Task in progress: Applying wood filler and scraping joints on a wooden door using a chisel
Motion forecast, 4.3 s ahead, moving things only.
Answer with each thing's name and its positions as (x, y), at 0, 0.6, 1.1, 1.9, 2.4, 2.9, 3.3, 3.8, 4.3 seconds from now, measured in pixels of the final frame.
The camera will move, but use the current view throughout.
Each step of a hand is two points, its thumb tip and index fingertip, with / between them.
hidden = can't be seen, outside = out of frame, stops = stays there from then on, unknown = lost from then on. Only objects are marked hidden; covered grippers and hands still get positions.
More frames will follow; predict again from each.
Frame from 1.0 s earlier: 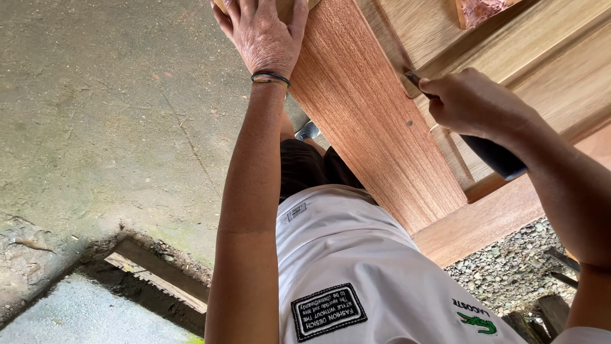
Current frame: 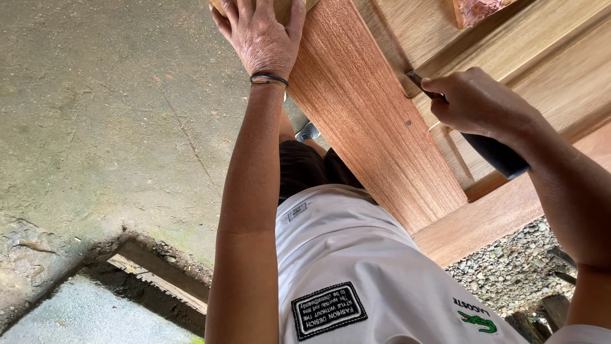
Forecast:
black-handled chisel: (466, 125) (444, 86) (459, 108) (461, 112) (478, 144) (470, 141) (479, 173) (482, 186) (470, 211)
left hand: outside outside outside outside (322, 21)/outside (411, 113)/(409, 79) (411, 147)/(411, 112) (371, 27)/outside outside
right hand: (442, 101)/(422, 89) (416, 64)/(398, 52) (434, 85)/(426, 87) (436, 91)/(436, 94) (466, 115)/(455, 83) (473, 125)/(468, 96) (490, 150)/(489, 119) (497, 162)/(486, 152) (493, 194)/(486, 189)

